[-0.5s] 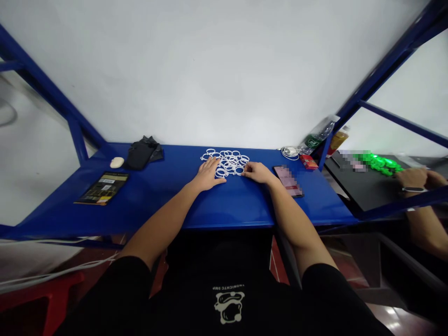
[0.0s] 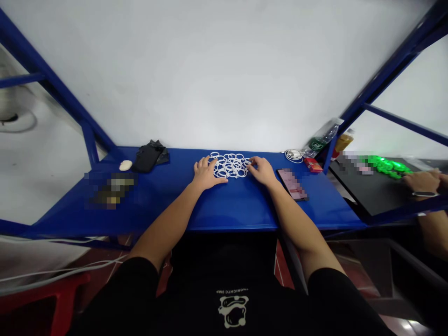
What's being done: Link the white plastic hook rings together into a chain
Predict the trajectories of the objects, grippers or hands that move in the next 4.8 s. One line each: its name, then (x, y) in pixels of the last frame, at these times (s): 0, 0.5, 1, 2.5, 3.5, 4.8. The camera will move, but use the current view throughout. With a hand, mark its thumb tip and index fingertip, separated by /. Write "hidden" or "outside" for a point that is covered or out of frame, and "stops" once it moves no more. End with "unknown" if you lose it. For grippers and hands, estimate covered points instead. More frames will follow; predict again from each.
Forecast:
white plastic hook ring: hidden hidden hidden (230, 173) (207, 162) (180, 172)
left hand: (226, 180)/(217, 159) (224, 172)/(217, 158) (224, 170)/(223, 164) (229, 170)/(231, 171) (209, 161)/(209, 162) (230, 177)/(233, 170)
right hand: (248, 166)/(248, 161) (247, 174)/(244, 171) (246, 175)/(244, 170) (230, 171)/(230, 171) (238, 170)/(233, 166) (240, 168)/(233, 167)

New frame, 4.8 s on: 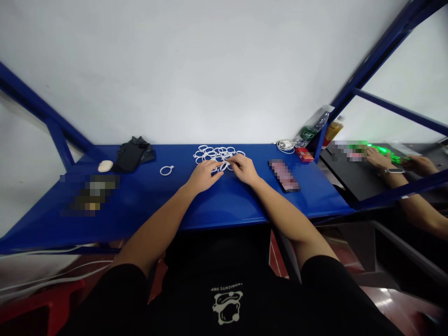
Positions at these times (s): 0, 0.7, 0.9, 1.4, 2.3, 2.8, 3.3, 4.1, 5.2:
white plastic hook ring: (223, 166) (221, 167) (221, 167) (221, 167) (186, 161) (181, 165) stops
white plastic hook ring: hidden hidden hidden hidden hidden (228, 166) (222, 167) (223, 171) (180, 171)
left hand: (221, 172)/(223, 165) (220, 166)/(221, 165) (219, 165)/(220, 166) (219, 164)/(220, 166) (190, 161)/(189, 159) (219, 172)/(220, 167) (220, 167)/(221, 166) (223, 169)/(223, 171) (213, 165)/(214, 163)
right hand: (231, 162)/(224, 162) (224, 166)/(220, 165) (224, 166)/(221, 166) (225, 165)/(222, 166) (231, 167)/(229, 164) (229, 169)/(228, 168) (222, 170)/(219, 163) (221, 168)/(224, 168) (236, 160)/(234, 150)

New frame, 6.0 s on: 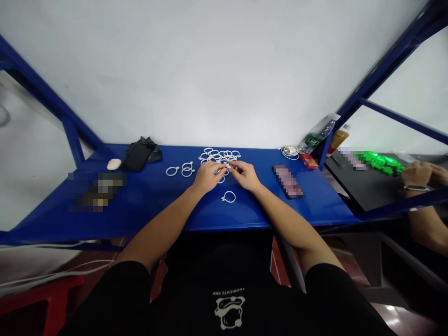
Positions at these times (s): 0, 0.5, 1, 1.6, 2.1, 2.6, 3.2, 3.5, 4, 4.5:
white plastic hook ring: (227, 166) (227, 174) (199, 161) (192, 169) (184, 178) stops
white plastic hook ring: (229, 197) (229, 197) (229, 197) (231, 191) (231, 175) (226, 171) (225, 172) (224, 170) (190, 169) hidden
left hand: (225, 168)/(226, 168) (226, 170)/(228, 171) (200, 157)/(202, 158) (213, 166)/(212, 166) (228, 170)/(228, 173) (225, 168)/(225, 169) (224, 167)/(224, 169) (223, 167)/(223, 167) (190, 163)/(187, 161) (219, 167)/(219, 163)
right hand: (228, 168)/(225, 163) (226, 171)/(229, 171) (221, 192)/(222, 182) (223, 188)/(224, 188) (228, 166)/(229, 169) (226, 168)/(226, 166) (225, 167)/(227, 170) (228, 167)/(225, 168) (244, 166)/(240, 163) (238, 168)/(233, 164)

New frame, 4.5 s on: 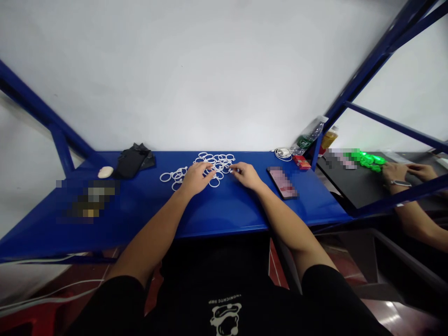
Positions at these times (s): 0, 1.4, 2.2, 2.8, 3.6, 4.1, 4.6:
white plastic hook ring: (229, 170) (199, 167) (189, 167) hidden hidden hidden hidden
white plastic hook ring: hidden hidden (229, 171) (222, 174) (224, 178) (202, 169) (189, 174)
left hand: (214, 170)/(214, 166) (202, 164)/(203, 165) (193, 165)/(191, 166) (219, 173)/(220, 175) (222, 173)/(220, 176) (205, 166)/(207, 168) (186, 166)/(186, 168)
right hand: (233, 171)/(228, 167) (231, 167)/(226, 164) (228, 176)/(225, 168) (222, 174)/(218, 172) (221, 174)/(222, 175) (228, 169)/(225, 162) (218, 179)/(214, 173)

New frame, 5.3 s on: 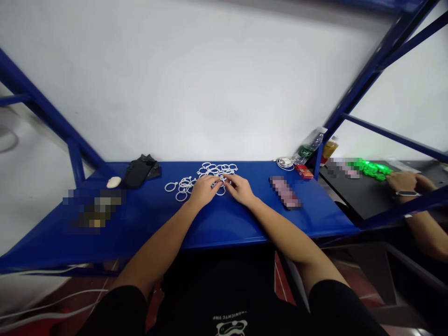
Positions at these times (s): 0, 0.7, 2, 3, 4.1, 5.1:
white plastic hook ring: (223, 179) (223, 184) (178, 175) stops
white plastic hook ring: hidden hidden (225, 183) (200, 177) hidden hidden
left hand: (221, 182)/(222, 179) (221, 180)/(221, 182) (227, 187)/(229, 183) (207, 173)/(206, 174) (218, 189)/(220, 187) (222, 183)/(224, 185)
right hand: (225, 183)/(221, 175) (225, 179)/(222, 179) (227, 181)/(225, 180) (220, 187)/(216, 178) (219, 195)/(219, 188) (223, 184)/(223, 185)

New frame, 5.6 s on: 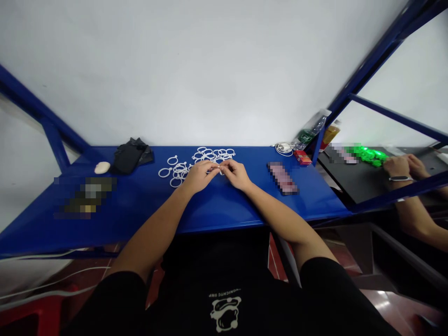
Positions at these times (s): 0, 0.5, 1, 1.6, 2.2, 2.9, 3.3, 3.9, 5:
white plastic hook ring: (221, 171) (183, 158) (182, 165) hidden hidden hidden hidden hidden hidden
white plastic hook ring: (230, 151) (230, 151) (237, 158) (238, 161) (232, 170) (223, 174) (222, 174) (185, 158) hidden
left hand: (218, 169)/(220, 170) (187, 156)/(186, 159) (183, 163)/(184, 164) (189, 160)/(187, 159) (202, 161)/(202, 159) (219, 172)/(220, 175) (217, 170)/(218, 175) (188, 156)/(191, 156) (215, 175)/(216, 170)
right hand: (220, 167)/(220, 169) (235, 159)/(234, 150) (238, 163)/(237, 154) (244, 164)/(235, 161) (233, 172)/(228, 172) (221, 172)/(220, 173) (218, 169)/(220, 171) (217, 176)/(207, 171) (221, 174)/(216, 173)

